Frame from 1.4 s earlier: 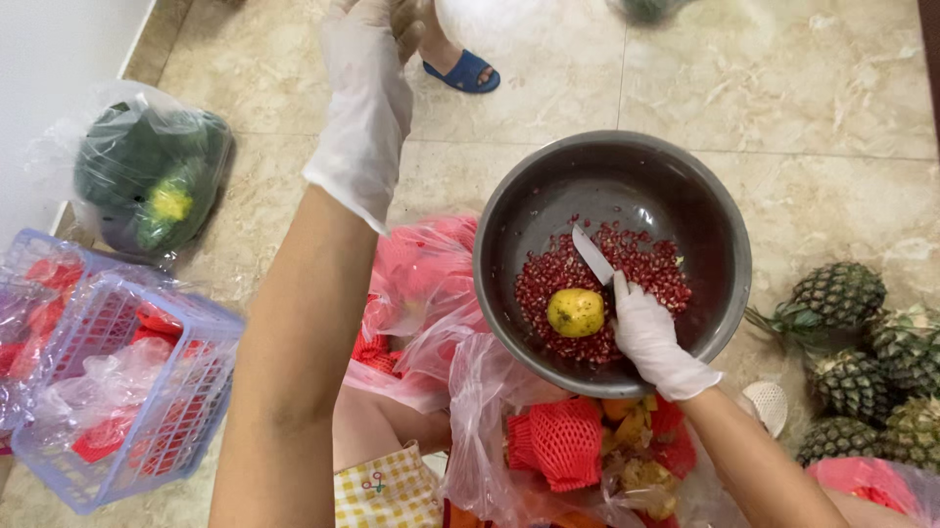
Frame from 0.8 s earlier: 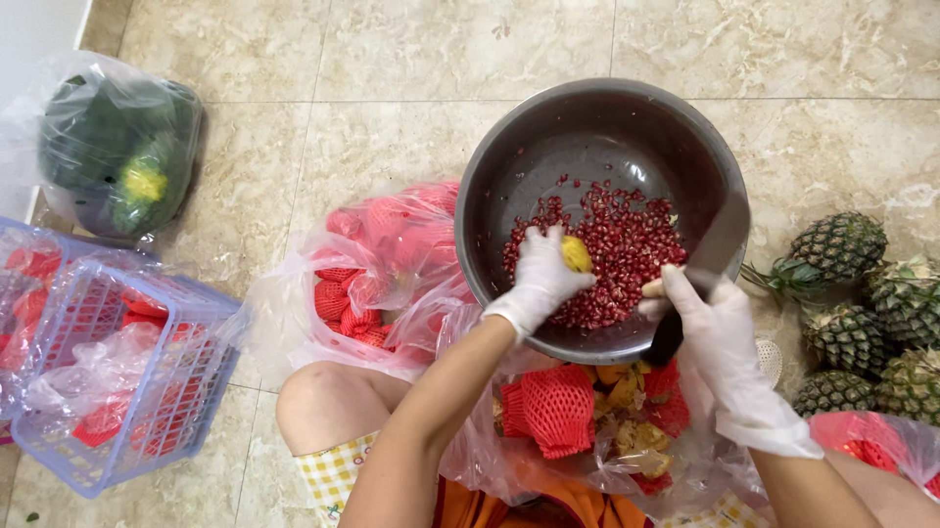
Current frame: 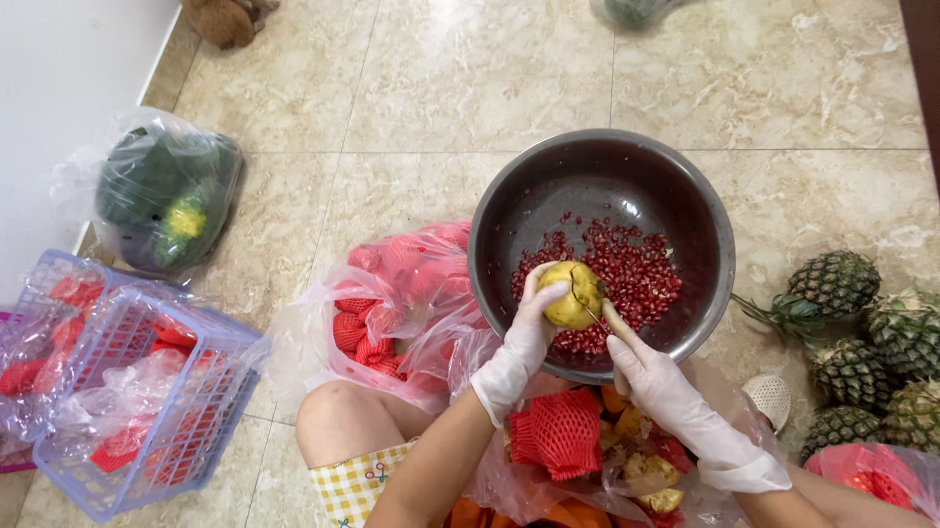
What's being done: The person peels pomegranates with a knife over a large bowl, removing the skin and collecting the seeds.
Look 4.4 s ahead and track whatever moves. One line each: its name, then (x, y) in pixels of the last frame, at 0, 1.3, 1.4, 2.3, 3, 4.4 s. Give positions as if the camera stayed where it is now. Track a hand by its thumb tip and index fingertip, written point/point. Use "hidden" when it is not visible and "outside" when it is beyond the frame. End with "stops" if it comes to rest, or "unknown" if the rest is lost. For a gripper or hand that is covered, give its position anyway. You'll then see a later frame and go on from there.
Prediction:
black-handled knife: (624, 340) (635, 344) (641, 361) (661, 366) (632, 384) (656, 379)
yellow pomegranate: (568, 295) (577, 302) (581, 304) (538, 278) stops
round pomegranate cap: hidden hidden hidden (621, 290) (585, 288) (599, 307)
left hand: (562, 286)/(558, 264) (577, 290)/(570, 276) (585, 293)/(568, 275) (571, 282)/(551, 252) (594, 279)/(585, 282) (597, 293)/(598, 294)
right hand: (609, 344)/(606, 307) (619, 327)/(614, 301) (621, 320)/(616, 300) (657, 311)/(656, 357) (615, 337)/(606, 309) (637, 322)/(628, 301)

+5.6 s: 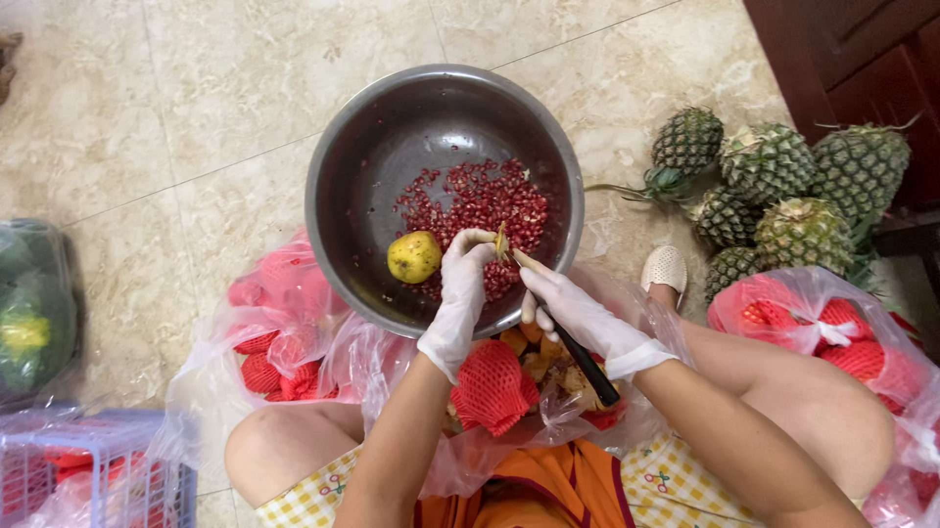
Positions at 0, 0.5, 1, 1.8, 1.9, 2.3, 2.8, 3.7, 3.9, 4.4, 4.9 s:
black-handled knife: (558, 326) (561, 325) (586, 323) (584, 318) (582, 317) (569, 341) (540, 358) (494, 299) (506, 314) (537, 354) hidden
yellow pomegranate: (414, 257) (414, 257) (414, 257) (414, 257) (414, 257) (419, 256) (451, 277) (453, 285) (446, 277) (452, 262) (448, 266)
round pomegranate cap: (502, 245) (501, 242) (559, 354) hidden hidden hidden hidden hidden hidden hidden hidden
left hand: (493, 250)/(493, 238) (493, 247)/(492, 232) (523, 335)/(526, 320) (519, 326)/(532, 317) (518, 369)/(543, 358) (448, 268)/(397, 240) (436, 267)/(437, 247) (422, 258)/(464, 271) (415, 255)/(456, 260) (460, 260)/(423, 226) (419, 246)/(459, 249)
right hand: (525, 273)/(518, 255) (533, 271)/(521, 259) (561, 259)/(551, 244) (562, 254)/(549, 245) (564, 251)/(547, 245) (532, 278)/(515, 282) (490, 314)/(488, 283) (491, 314)/(483, 264) (499, 304)/(493, 256) (485, 306)/(480, 274) (485, 310)/(470, 274)

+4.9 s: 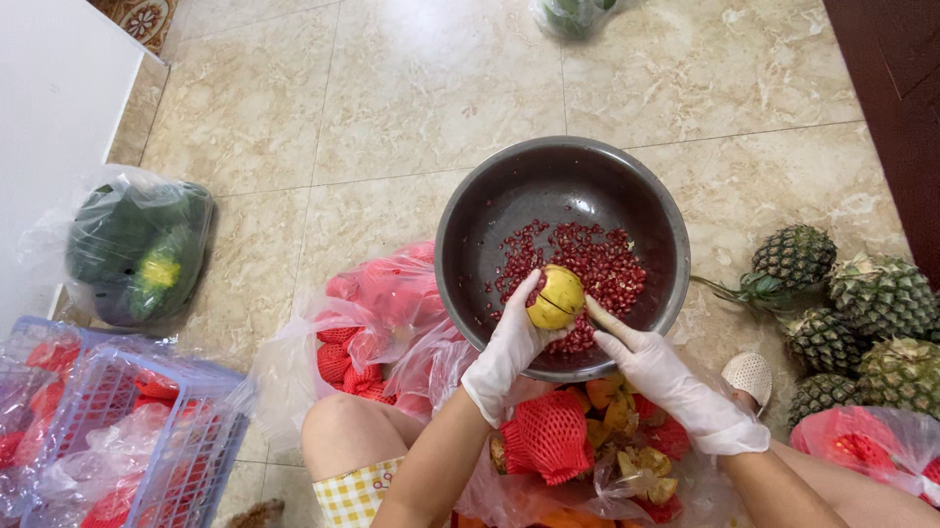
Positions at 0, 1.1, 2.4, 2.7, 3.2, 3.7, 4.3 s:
left hand: (534, 271)/(566, 284) (545, 278)/(574, 291) (548, 275)/(565, 273) (543, 274)/(551, 265) (572, 293)/(554, 265) (538, 275)/(585, 306) (579, 294)/(553, 263)

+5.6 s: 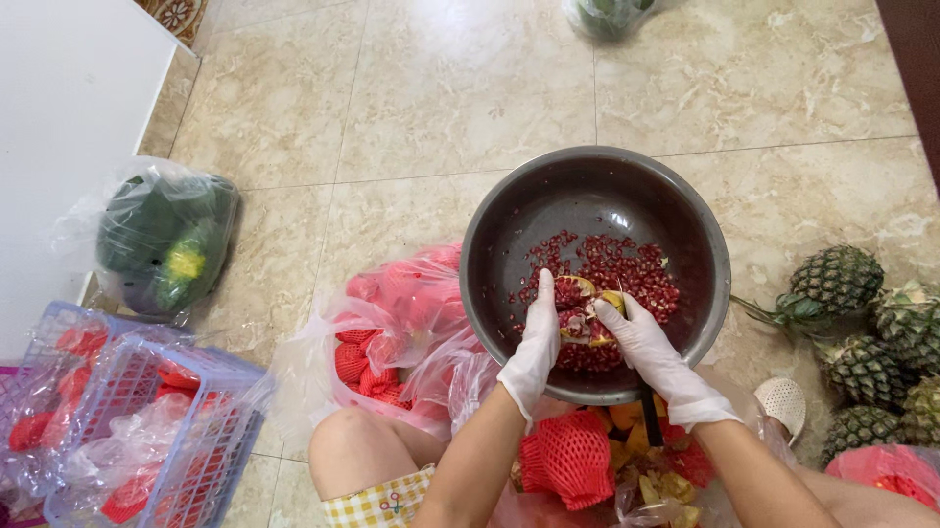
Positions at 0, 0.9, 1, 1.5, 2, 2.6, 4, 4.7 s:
black-handled knife: (646, 396) (644, 394) (644, 395) hidden hidden (623, 348) (605, 362) (642, 326)
yellow pomegranate: (583, 312) (598, 328) (603, 327) (582, 306) (581, 299) (568, 289) (590, 292) (590, 280)
left hand: (541, 272)/(575, 284) (612, 342)/(603, 324) (605, 330)/(599, 319) (570, 291)/(593, 306) (582, 310)/(591, 306) (566, 296)/(584, 294) (586, 309)/(595, 299) (588, 319)/(593, 301)
right hand: (596, 303)/(593, 308) (623, 290)/(609, 323) (617, 294)/(609, 325) (587, 346)/(600, 289) (608, 355)/(594, 291) (621, 382)/(613, 339) (610, 387)/(595, 391) (637, 378)/(620, 370)

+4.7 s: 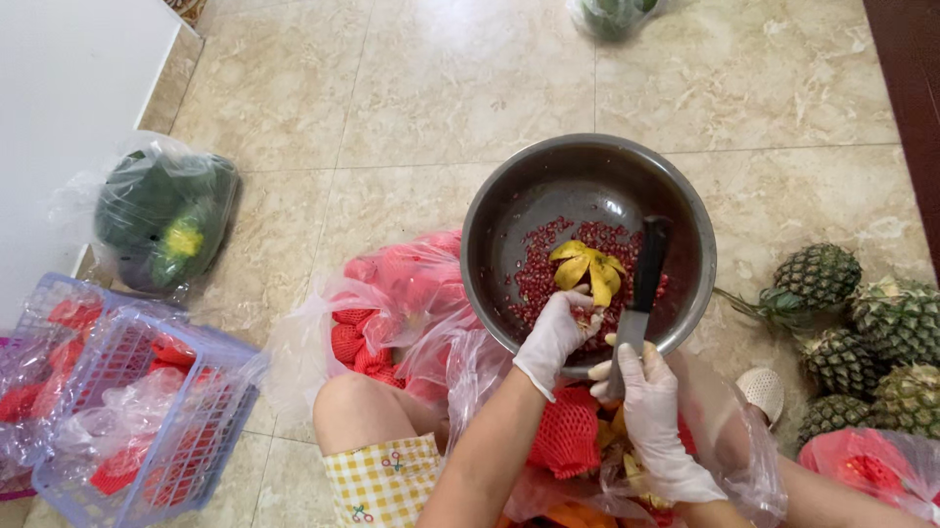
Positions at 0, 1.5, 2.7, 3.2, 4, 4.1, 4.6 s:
black-handled knife: (636, 308) (634, 334) (618, 323) (613, 338) (644, 316) (598, 346) (649, 297)
pomegranate rind segment: hidden (600, 316) (572, 301) (581, 309) (590, 300) (600, 294) (608, 313)
left hand: (584, 308)/(589, 291) (605, 323)/(585, 309) (562, 295)/(581, 289) (577, 300)/(584, 286) (571, 289)/(583, 278) (573, 293)/(590, 289) (602, 319)/(597, 294)
right hand: (629, 355)/(614, 349) (641, 350)/(631, 359) (618, 365)/(600, 363) (620, 362)/(602, 362) (639, 356)/(626, 348) (606, 372)/(587, 379) (627, 333)/(643, 332)

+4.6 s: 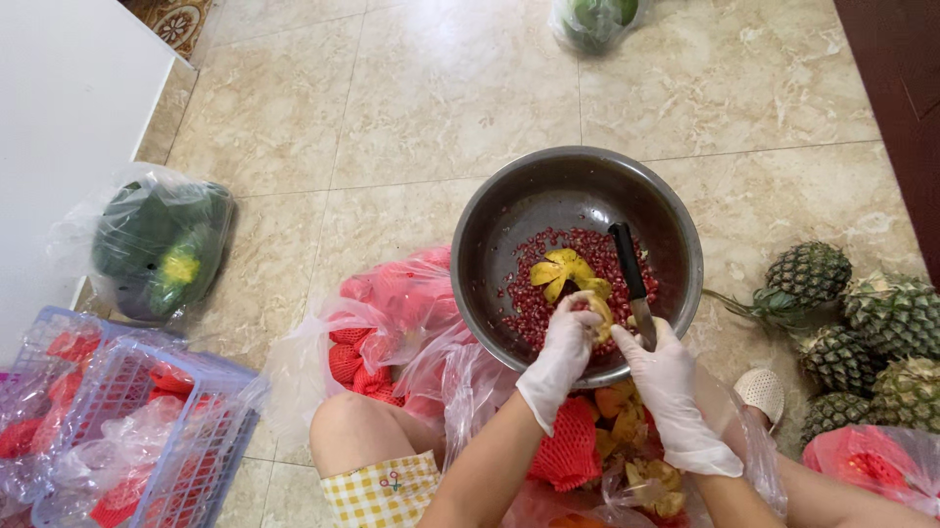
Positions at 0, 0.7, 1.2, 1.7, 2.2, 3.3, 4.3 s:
black-handled knife: (637, 298) (643, 303) (637, 309) (666, 338) (608, 326) (631, 313) (615, 333)
pomegranate rind segment: (599, 315) (630, 323) (626, 331) (637, 413) hidden hidden hidden
left hand: (594, 321)/(588, 297) (619, 335)/(617, 311) (625, 331)/(622, 323) (607, 295)/(576, 289) (549, 272)/(570, 275) (566, 291)/(581, 287) (569, 294)/(575, 289)
right hand: (618, 334)/(633, 332) (632, 335)/(633, 332) (632, 344)/(631, 339) (684, 361)/(675, 363) (618, 350)/(608, 353) (614, 357)/(601, 359) (620, 352)/(613, 344)

